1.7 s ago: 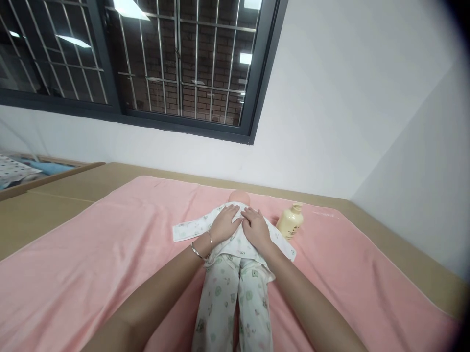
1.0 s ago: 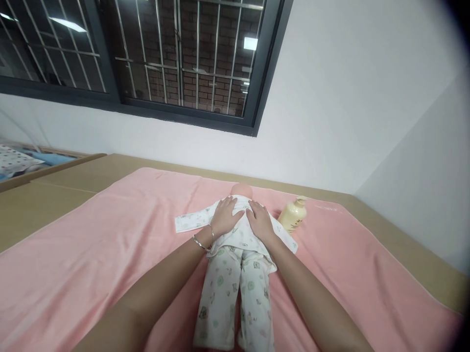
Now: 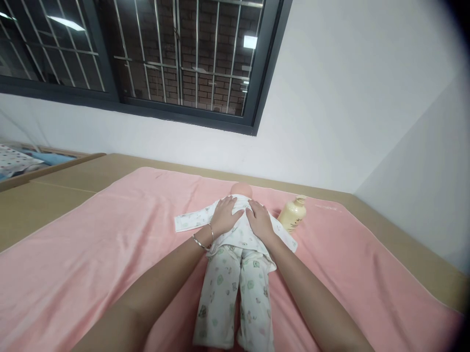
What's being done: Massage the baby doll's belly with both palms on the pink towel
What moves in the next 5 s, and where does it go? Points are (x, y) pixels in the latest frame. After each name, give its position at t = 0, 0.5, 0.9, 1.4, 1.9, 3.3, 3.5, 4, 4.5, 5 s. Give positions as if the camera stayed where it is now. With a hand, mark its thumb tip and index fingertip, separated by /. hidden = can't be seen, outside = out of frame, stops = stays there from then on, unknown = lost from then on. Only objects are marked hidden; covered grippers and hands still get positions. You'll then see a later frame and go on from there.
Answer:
right hand: (248, 209)/(247, 201) (249, 208)/(247, 201) (248, 209)/(247, 201) (245, 215)/(244, 206) (243, 213)/(243, 201) (249, 208)/(250, 200) (248, 208)/(249, 201) (249, 207)/(249, 201) (249, 207)/(250, 201) (242, 217)/(238, 207)

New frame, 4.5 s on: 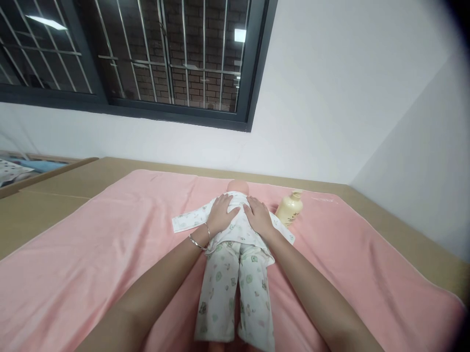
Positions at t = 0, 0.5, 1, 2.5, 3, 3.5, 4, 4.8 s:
left hand: (238, 208)/(233, 197) (235, 210)/(237, 210) (236, 209)/(232, 200) stops
right hand: (245, 205)/(247, 198) (239, 215)/(235, 205) (243, 207)/(244, 201) (242, 205)/(243, 197) (242, 205)/(244, 197) (244, 205)/(248, 199) (245, 204)/(249, 193) (237, 212)/(242, 195)

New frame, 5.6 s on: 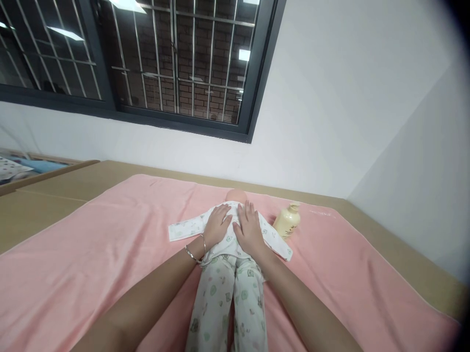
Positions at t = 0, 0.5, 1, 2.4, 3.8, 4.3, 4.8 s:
right hand: (235, 222)/(237, 206) (234, 223)/(233, 211) (236, 222)/(235, 210) (270, 209)/(286, 198) outside/(216, 267) outside/(209, 288) (200, 346)/(220, 275)

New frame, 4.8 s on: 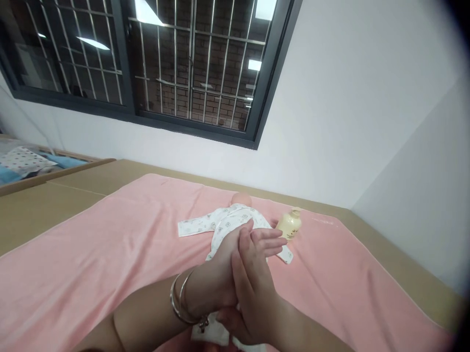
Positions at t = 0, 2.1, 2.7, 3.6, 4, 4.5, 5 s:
left hand: (253, 221)/(278, 229) (253, 251)/(260, 231) (234, 194)/(239, 192) (231, 206)/(235, 203) (232, 206)/(236, 203) (232, 205)/(237, 209) (231, 206)/(235, 209)
right hand: (214, 312)/(234, 254) (233, 328)/(223, 279) (236, 225)/(234, 209) (233, 226)/(232, 214) (243, 217)/(246, 209) (239, 217)/(238, 209) (229, 228)/(229, 213)

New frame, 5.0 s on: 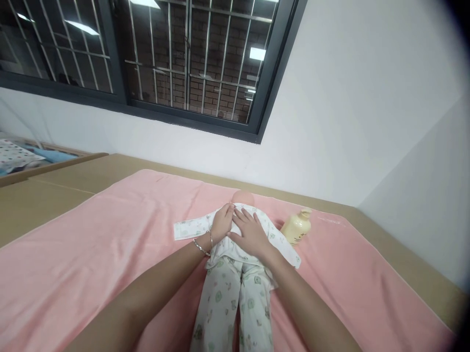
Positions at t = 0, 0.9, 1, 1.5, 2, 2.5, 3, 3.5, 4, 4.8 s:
left hand: (232, 206)/(237, 209) (237, 213)/(235, 210) (240, 216)/(241, 212) (240, 216)/(236, 207) (243, 219)/(245, 211) (243, 221)/(243, 219) (243, 219)/(237, 210) (244, 220)/(242, 219) (245, 217)/(240, 211) (245, 219)/(244, 211)
right hand: (230, 231)/(229, 214) (243, 224)/(250, 214) (241, 226)/(243, 213) (250, 214)/(251, 213) (249, 216)/(248, 215) (249, 223)/(248, 220) (253, 214)/(250, 214) (250, 223)/(245, 225) (249, 216)/(247, 213) (249, 219)/(247, 210)

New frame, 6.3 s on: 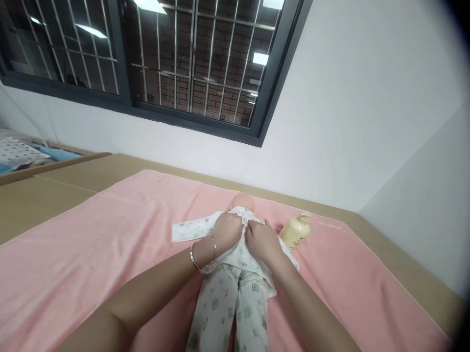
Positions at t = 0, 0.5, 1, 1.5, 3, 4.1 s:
left hand: (241, 223)/(239, 226) (241, 219)/(238, 213) (238, 221)/(239, 214) (239, 220)/(239, 211) (242, 225)/(241, 227) (240, 224)/(238, 211)
right hand: (250, 226)/(247, 231) (250, 217)/(252, 213) (243, 224)/(243, 215) (246, 219)/(247, 211) (250, 224)/(247, 229) (246, 218)/(250, 212)

